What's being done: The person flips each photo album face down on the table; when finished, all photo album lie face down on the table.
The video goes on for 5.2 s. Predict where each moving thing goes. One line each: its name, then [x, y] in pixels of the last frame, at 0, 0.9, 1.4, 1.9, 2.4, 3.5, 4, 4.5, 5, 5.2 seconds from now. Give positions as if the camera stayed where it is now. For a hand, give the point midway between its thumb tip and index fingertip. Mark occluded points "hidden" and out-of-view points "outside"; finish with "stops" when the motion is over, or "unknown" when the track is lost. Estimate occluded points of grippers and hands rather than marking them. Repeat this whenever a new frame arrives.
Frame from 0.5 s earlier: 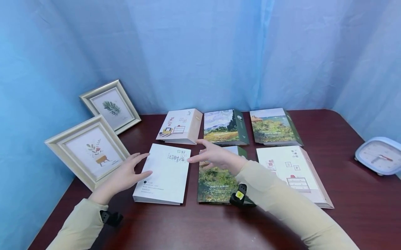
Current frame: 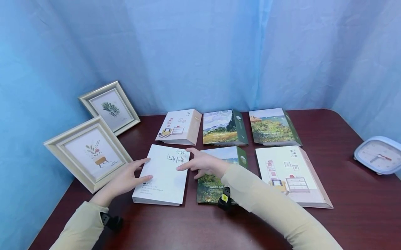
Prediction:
white photo album with Chinese lettering: [162, 174] [162, 174] [162, 174] [161, 174] [161, 173] [159, 172] [162, 171] [167, 169] [171, 168] [173, 168]
left hand: [155, 167] [155, 166] [149, 159] [146, 161] [149, 161] [151, 156] [155, 153] [163, 154] [170, 159] [171, 162]
right hand: [185, 157] [181, 163] [181, 164] [181, 164] [178, 165] [170, 159] [172, 154] [178, 151] [185, 149] [187, 149]

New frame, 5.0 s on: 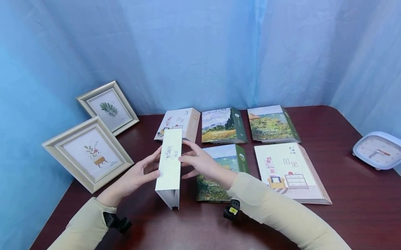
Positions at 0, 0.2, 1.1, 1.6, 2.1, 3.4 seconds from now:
left hand: [168, 158] [169, 161] [173, 170] [166, 168] [168, 169] unknown
right hand: [184, 148] [186, 148] [188, 150] [181, 150] [179, 155] unknown

